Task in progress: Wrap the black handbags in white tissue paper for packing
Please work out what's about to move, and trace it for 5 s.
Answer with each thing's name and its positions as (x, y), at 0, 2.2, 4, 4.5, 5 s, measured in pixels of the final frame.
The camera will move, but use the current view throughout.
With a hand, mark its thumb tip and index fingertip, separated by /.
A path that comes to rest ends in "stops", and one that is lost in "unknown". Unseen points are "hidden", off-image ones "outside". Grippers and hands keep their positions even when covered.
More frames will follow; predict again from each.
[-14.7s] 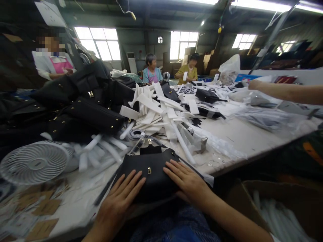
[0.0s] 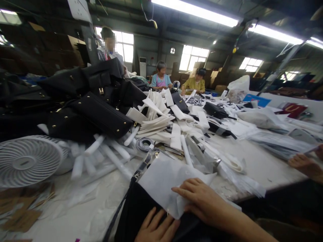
black handbag with gold clasp and strap: (149, 214) (160, 222) (159, 206) (160, 208) (162, 201)
white tissue paper sheet: (169, 183) (157, 203) (159, 204) stops
left hand: (175, 238)/(182, 224) (142, 231)/(156, 220) unknown
right hand: (185, 209)/(172, 194) (190, 235)/(175, 209) (169, 224)/(162, 194) (168, 222)/(162, 194) (168, 221)/(163, 193)

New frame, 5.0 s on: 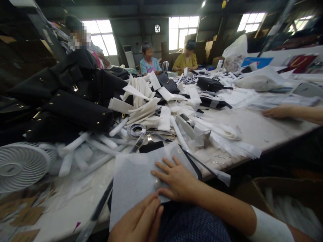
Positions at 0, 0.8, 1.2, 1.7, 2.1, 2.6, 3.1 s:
white tissue paper sheet: (147, 182) (150, 178) (149, 179) (150, 178) stops
left hand: (152, 216)/(158, 201) (151, 193)/(154, 179) (151, 194)/(155, 182) (152, 190)/(156, 183) stops
right hand: (156, 195)/(151, 173) (162, 188)/(157, 178) (162, 190)/(157, 182) (161, 189)/(157, 183) stops

